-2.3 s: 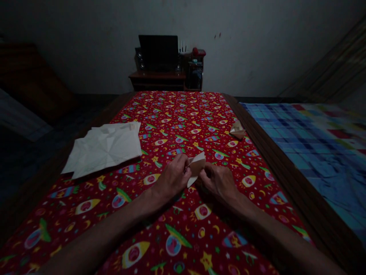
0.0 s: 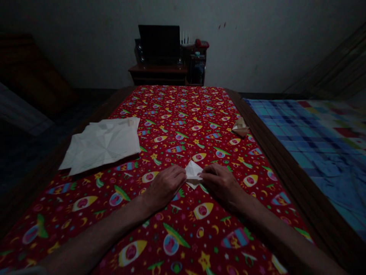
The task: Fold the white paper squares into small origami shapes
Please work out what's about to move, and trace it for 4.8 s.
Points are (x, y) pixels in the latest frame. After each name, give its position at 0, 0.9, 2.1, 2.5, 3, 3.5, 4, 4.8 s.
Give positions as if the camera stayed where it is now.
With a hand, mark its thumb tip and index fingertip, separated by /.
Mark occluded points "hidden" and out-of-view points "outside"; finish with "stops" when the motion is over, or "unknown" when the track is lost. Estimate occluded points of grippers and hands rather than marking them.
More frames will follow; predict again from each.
left hand: (185, 180)/(186, 181) (182, 178)/(191, 167) (182, 179)/(190, 165) (183, 179)/(191, 165) (182, 174)/(183, 177) (180, 173)/(180, 176) (177, 173)/(177, 176) (179, 171)/(176, 176)
right hand: (203, 180)/(199, 178) (200, 179)/(195, 176) (202, 178)/(196, 174) (201, 178)/(196, 174) (200, 176)/(199, 179) (199, 173)/(200, 176) (200, 174)/(200, 177) (198, 171)/(201, 174)

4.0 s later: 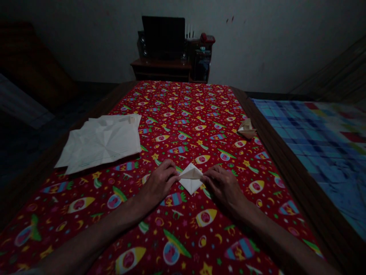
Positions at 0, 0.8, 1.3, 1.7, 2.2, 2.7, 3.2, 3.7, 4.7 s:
small folded white origami paper: (191, 178) (191, 178) (193, 179) (192, 179) (194, 179) (192, 178) (191, 178) (190, 178) (208, 168)
left hand: (180, 176)/(180, 179) (181, 173)/(179, 178) (181, 182)/(199, 175) (174, 184)/(198, 174) (174, 188)/(197, 177) (172, 195)/(193, 179) (167, 193)/(183, 179) (175, 178)/(176, 176) (194, 180)/(204, 169)
right hand: (204, 178)/(203, 181) (202, 174)/(205, 177) (202, 173)/(206, 177) (208, 185)/(200, 172) (209, 179)/(205, 174) (202, 186)/(198, 176) (204, 185)/(199, 177) (203, 184)/(199, 178) (210, 169)/(207, 169)

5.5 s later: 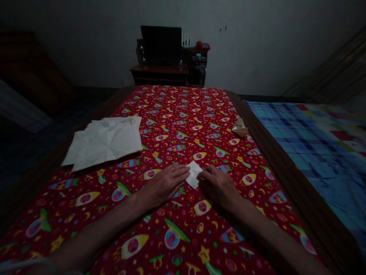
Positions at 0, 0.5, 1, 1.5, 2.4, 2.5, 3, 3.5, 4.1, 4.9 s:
left hand: (184, 183)/(194, 175) (181, 183)/(192, 175) (186, 182)/(191, 179) (187, 176)/(189, 177) (186, 170)/(183, 171) (186, 172)/(183, 173) (183, 172)/(181, 173) (182, 168)/(181, 172) (191, 180)/(196, 174) (171, 189)/(191, 174)
right hand: (202, 180)/(201, 180) (200, 190)/(194, 188) (202, 190)/(201, 179) (202, 174)/(201, 177) (201, 169)/(205, 175) (201, 170)/(204, 175) (201, 169)/(204, 175) (201, 168)/(205, 174) (202, 168)/(204, 173) (209, 192)/(203, 173)

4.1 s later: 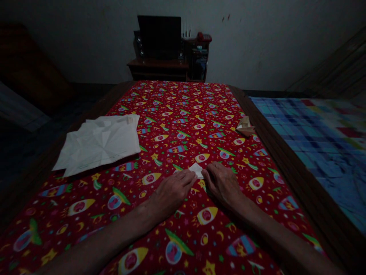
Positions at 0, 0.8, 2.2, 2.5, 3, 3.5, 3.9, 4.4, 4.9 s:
small folded white origami paper: (196, 170) (197, 172) (190, 168) (191, 170) (193, 172) (191, 175) stops
left hand: (193, 186)/(198, 178) (171, 194)/(193, 178) (193, 174)/(195, 166) (191, 175)/(196, 163) (186, 176)/(195, 163) (184, 176)/(191, 167) (190, 175)/(197, 169) (187, 177)/(193, 154) (185, 178)/(195, 162)
right hand: (205, 171)/(207, 177) (213, 198)/(206, 178) (197, 179)/(191, 173) (197, 175)/(194, 173) (200, 173)/(200, 174) (199, 175)/(200, 172) (195, 178)/(193, 174) (199, 175)/(194, 171) (198, 177)/(192, 172)

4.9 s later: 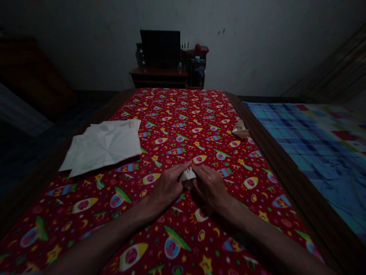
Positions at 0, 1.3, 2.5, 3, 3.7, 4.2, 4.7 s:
left hand: (183, 179)/(192, 162) (183, 179)/(188, 177) (170, 200)/(192, 188) (175, 196)/(192, 185) (178, 173)/(183, 169) (185, 171)/(185, 172) (188, 168)/(189, 171)
right hand: (195, 177)/(190, 173) (195, 179)/(195, 179) (199, 191)/(186, 178) (195, 195)/(187, 179) (198, 186)/(192, 184) (194, 172)/(193, 171) (194, 171)/(195, 174)

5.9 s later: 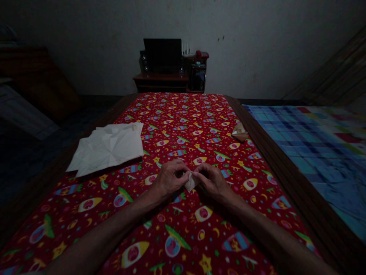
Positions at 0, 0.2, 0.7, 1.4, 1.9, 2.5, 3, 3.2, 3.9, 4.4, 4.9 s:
small folded white origami paper: (190, 181) (190, 181) (191, 182) (193, 181) (190, 178) (192, 177) (184, 171) (197, 166) (193, 178) (194, 176) (193, 174)
left hand: (189, 172)/(190, 175) (187, 172)/(188, 176) (186, 171)/(186, 176) (190, 174)/(190, 175) (186, 168)/(187, 172) (191, 173)/(193, 171) (185, 172)/(188, 170) (193, 182)/(197, 166) (193, 171)/(191, 176) (187, 168)/(186, 172) (181, 171)/(183, 171)
right hand: (195, 173)/(195, 177) (195, 173)/(196, 177) (198, 172)/(200, 177) (201, 174)/(200, 176) (200, 172)/(201, 175) (201, 173)/(201, 176) (189, 178)/(188, 175) (196, 170)/(194, 175) (196, 171)/(198, 181) (200, 168)/(198, 177) (205, 172)/(199, 170)

